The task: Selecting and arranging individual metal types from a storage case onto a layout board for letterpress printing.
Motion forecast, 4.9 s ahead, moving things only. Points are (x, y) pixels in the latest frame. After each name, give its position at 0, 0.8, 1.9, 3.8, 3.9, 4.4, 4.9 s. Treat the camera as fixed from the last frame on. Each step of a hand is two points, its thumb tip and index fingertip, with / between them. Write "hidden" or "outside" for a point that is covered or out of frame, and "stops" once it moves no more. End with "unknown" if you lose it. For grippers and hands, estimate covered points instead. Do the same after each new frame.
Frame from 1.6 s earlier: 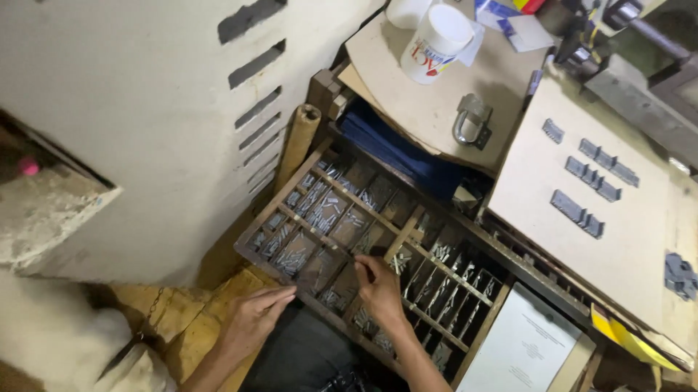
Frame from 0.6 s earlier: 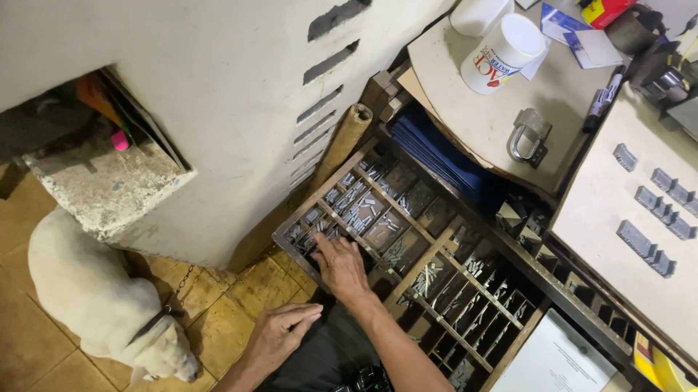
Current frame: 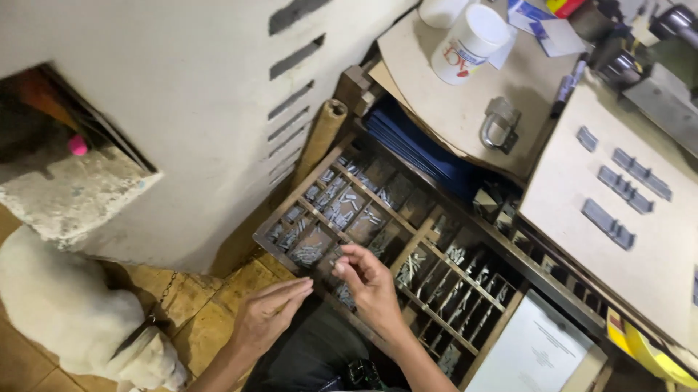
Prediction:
short row of metal type: hidden (355, 304) (358, 306) (374, 313) (399, 322) (423, 341) (448, 351)
left hand: (306, 296)/(312, 282) (350, 314)/(363, 288) (356, 315)/(364, 295) (375, 319)/(378, 305) (392, 328)/(390, 304) (418, 341)/(426, 323) (450, 358)/(459, 336)
right hand: (341, 265)/(339, 249) (365, 300)/(359, 295) (397, 311)/(385, 305) (422, 309)/(412, 306) (422, 320)/(417, 319) (441, 342)/(429, 334) (469, 369)/(469, 342)

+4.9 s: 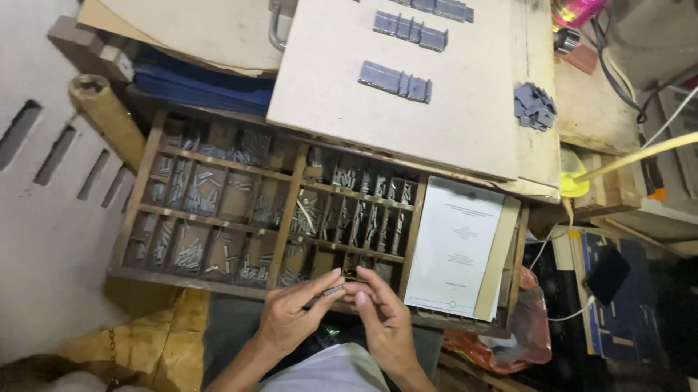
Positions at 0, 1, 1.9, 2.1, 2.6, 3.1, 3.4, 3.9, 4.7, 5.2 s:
short row of metal type: (333, 290) (327, 301) (322, 296) (314, 297) (325, 294) (338, 291) (346, 289) (354, 294) (347, 298) (346, 303)
left hand: (339, 294)/(337, 270) (333, 307)/(331, 280) (321, 305)/(325, 278) (320, 301)/(323, 283) (296, 308)/(304, 302) (332, 301)/(338, 285) (352, 299)/(351, 266) (353, 299)/(356, 271) (353, 309)/(353, 275) (353, 314)/(354, 280)
right hand: (359, 295)/(357, 268) (356, 293)/(349, 289) (335, 292)/(324, 288) (335, 296)/(325, 288) (384, 242)/(386, 221) (399, 260)/(393, 252) (395, 277)/(386, 276) (371, 288)/(364, 286) (363, 306)/(353, 298) (363, 314)/(353, 301)

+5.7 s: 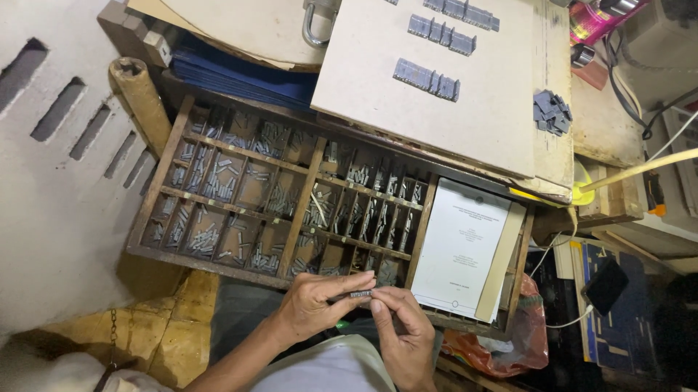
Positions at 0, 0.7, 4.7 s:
short row of metal type: (360, 293) (358, 290) (374, 89)
left hand: (365, 301)/(369, 274) (364, 299)/(367, 268) (281, 264)/(280, 243)
right hand: (375, 304)/(368, 291) (373, 301)/(366, 290) (584, 128)/(575, 125)

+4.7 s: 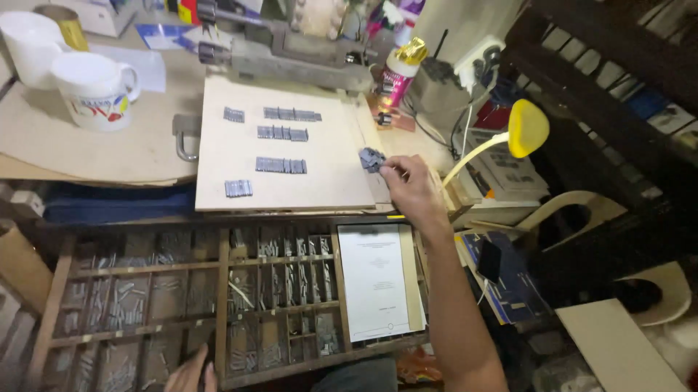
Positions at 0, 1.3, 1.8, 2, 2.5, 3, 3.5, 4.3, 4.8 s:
thin dark metal spacer: hidden (341, 177) (332, 190) (328, 191) (304, 191) (251, 188) hidden hidden hidden
left hand: (211, 368)/(205, 346) (204, 371)/(202, 344) (193, 330)/(176, 301) (176, 283)/(155, 252) (220, 253)/(190, 201) (221, 234)/(209, 186) (219, 234)/(216, 188) (223, 198)/(217, 181) (191, 206)/(187, 179)
right hand: (385, 170)/(383, 168) (354, 176)/(350, 173) (342, 185)/(339, 185) (338, 185)/(335, 185) (305, 193)/(304, 191) (253, 193)/(247, 194) (239, 201)/(226, 171) (239, 194)/(217, 162) (263, 196)/(247, 159)

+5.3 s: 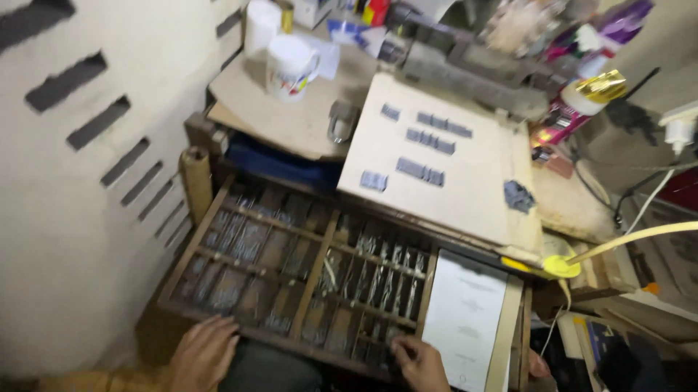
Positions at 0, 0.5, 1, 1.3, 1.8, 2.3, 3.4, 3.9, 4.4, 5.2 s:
small bunch of metal type: hidden hidden hidden hidden (337, 311) (352, 325) (322, 344) (330, 328) (355, 326) (290, 340)
left hand: (236, 343)/(239, 325) (236, 361)/(243, 335) (242, 354)/(246, 330) (259, 346)/(261, 329) (297, 342)/(300, 324) (348, 337)/(348, 321) (318, 354)/(324, 338) (327, 338)/(331, 318) (350, 342)/(355, 322) (280, 354)/(295, 339)
right hand: (396, 343)/(393, 343) (326, 342)/(326, 338) (331, 342)/(317, 328) (324, 341)/(316, 335) (335, 317)/(335, 305) (362, 320)/(363, 300) (368, 295)/(371, 280) (387, 313)/(379, 308) (389, 326)/(378, 326) (391, 295)/(391, 287)

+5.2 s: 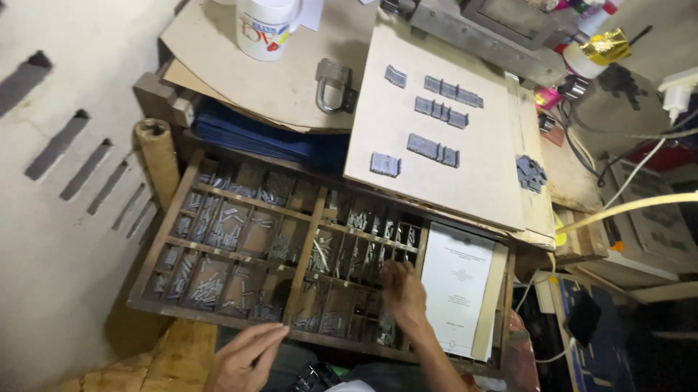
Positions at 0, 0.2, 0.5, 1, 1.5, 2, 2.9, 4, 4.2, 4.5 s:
small bunch of metal type: (286, 329) (291, 330) (321, 325) (350, 321) (381, 328) (393, 334) (375, 332) (357, 330) (363, 327) (374, 328)
left hand: (276, 344)/(291, 327) (287, 339)/(297, 324) (316, 337)/(323, 316) (350, 328)/(354, 314) (376, 336)/(384, 326) (389, 346)/(392, 322) (372, 343)/(375, 317) (355, 334)/(358, 326) (362, 332)/(365, 322) (378, 331)/(372, 310)
right hand: (385, 271)/(384, 262) (408, 279)/(402, 263) (388, 291)/(394, 282) (402, 272)/(398, 270) (407, 308)/(404, 298) (416, 332)/(410, 322) (393, 342)/(386, 316) (391, 265)/(390, 259) (398, 274)/(395, 277) (388, 324)/(379, 328)

